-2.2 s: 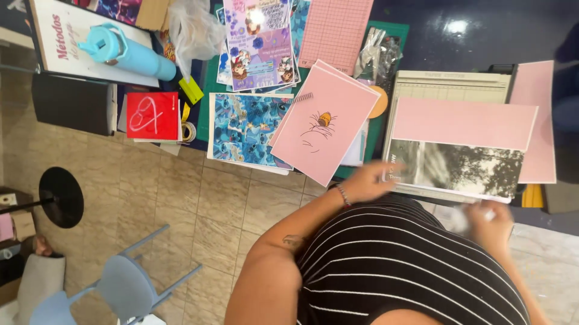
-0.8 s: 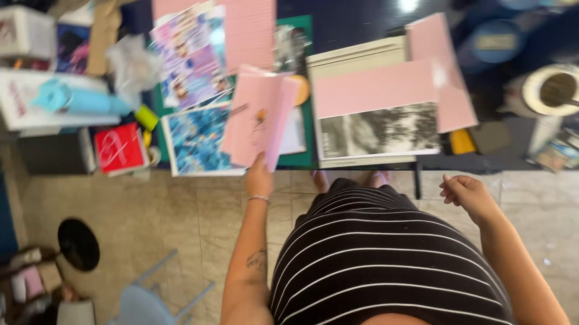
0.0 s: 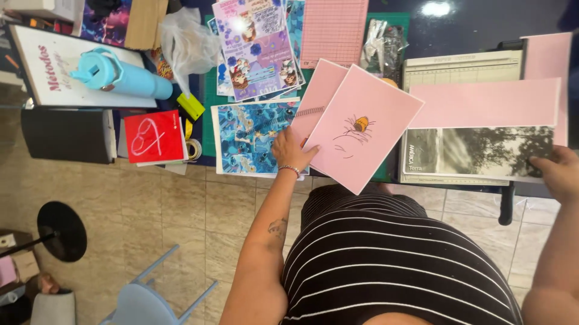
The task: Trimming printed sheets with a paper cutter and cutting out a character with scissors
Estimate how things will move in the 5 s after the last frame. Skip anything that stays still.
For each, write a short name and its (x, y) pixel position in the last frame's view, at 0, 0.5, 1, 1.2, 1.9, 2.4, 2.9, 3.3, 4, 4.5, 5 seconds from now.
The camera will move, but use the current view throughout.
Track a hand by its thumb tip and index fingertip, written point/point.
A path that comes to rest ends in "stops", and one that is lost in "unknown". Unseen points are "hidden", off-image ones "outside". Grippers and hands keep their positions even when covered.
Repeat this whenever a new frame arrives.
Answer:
pink sheet with black-and-white tree photo: (481, 128) (458, 96) (432, 61) (361, 77) (261, 116) stops
pink sheet with orange butterfly drawing: (364, 129) (355, 127) (329, 145) (329, 145) (329, 145) (329, 145) (401, 122) (427, 136) (355, 111) (374, 71) (386, 84)
pink Lisa Simpson sheet: (317, 99) (317, 99) (317, 99) (317, 99) (317, 99) (317, 99) (341, 119) (354, 115) (368, 212) (343, 125) (339, 122)
black spiral binding coil: (303, 113) (281, 120) (261, 105) (260, 78) (274, 57) (274, 57) (274, 57) (274, 57) hidden hidden hidden
left hand: (319, 147)/(289, 129) (310, 135)/(289, 129) (278, 109)/(274, 108) (247, 96)/(243, 91) (227, 155)/(222, 153) (258, 146)/(245, 142) (331, 126)/(326, 110) (329, 95)/(321, 83) (315, 213)/(326, 208) (296, 123)/(297, 118) (298, 155)/(292, 142)

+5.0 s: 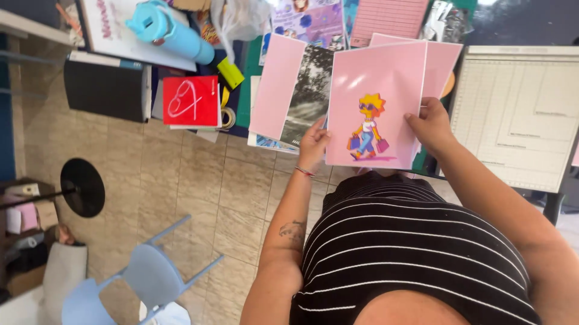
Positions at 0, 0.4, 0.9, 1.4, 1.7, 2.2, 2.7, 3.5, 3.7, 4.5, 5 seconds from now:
pink sheet with orange butterfly drawing: (437, 68) (411, 88) stops
pink Lisa Simpson sheet: (375, 107) (319, 105) (393, 120) (555, 150) (572, 138) (577, 133) (573, 126) (567, 118) (566, 118) (565, 119) (552, 123)
paper cutter blade arm with black handle: (555, 197) (555, 197) (555, 197) (555, 197) (551, 196) (564, 193) outside outside outside stops
left hand: (328, 134)/(324, 121) (284, 141)/(278, 136) (327, 110)/(323, 98) (546, 110)/(575, 76) (538, 156)/(569, 109) (539, 156)/(571, 106) (553, 145)/outside (555, 140)/outside (555, 139)/outside (556, 143)/outside (550, 143)/(562, 94)
right hand: (406, 114)/(416, 101) (348, 114)/(356, 107) (465, 129)/(465, 108) (504, 203)/(500, 202) (526, 212)/(555, 202) (553, 219)/(571, 202) outside outside outside outside outside

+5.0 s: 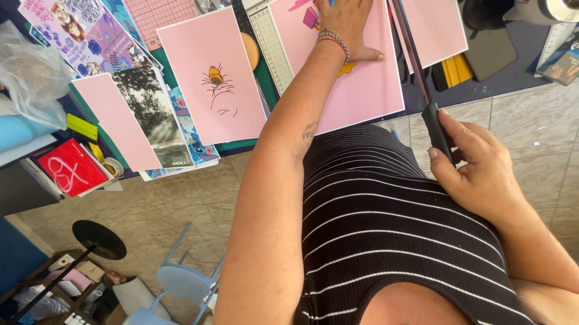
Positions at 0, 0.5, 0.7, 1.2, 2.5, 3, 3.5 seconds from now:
paper cutter blade arm with black handle: (428, 104) (438, 90) (449, 70) (451, 64) (453, 65) stops
left hand: (382, 58)/outside (382, 57)/outside (383, 54)/outside (383, 53)/outside (381, 56)/(371, 1) (381, 57)/(371, 5) (382, 58)/(371, 8)
right hand: (437, 152)/(442, 113) (452, 141)/(457, 111) (454, 149)/(480, 98) (464, 129)/(481, 86) (465, 135)/(483, 93) stops

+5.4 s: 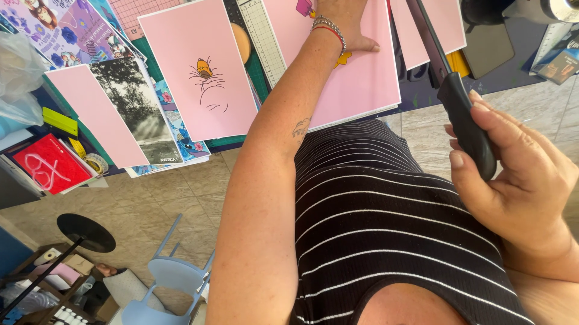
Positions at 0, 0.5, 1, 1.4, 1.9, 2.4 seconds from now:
paper cutter blade arm with black handle: (448, 77) (431, 91) (447, 81) (452, 72) stops
right hand: (459, 144)/(480, 109) (435, 156)/(452, 129) (461, 145)/(479, 113) (469, 140)/(483, 105) stops

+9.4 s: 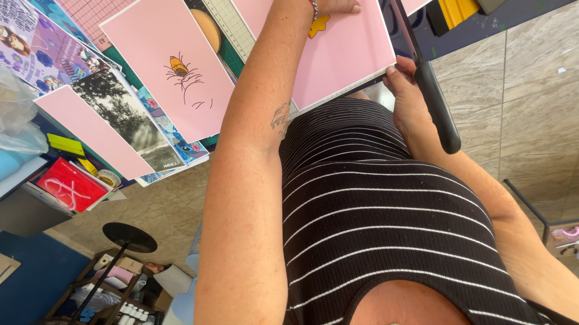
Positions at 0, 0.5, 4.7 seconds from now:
paper cutter blade arm with black handle: (422, 65) (422, 65) (401, 76)
right hand: (391, 69)/(396, 59) (458, 118)/(458, 82) (398, 104)/(413, 76)

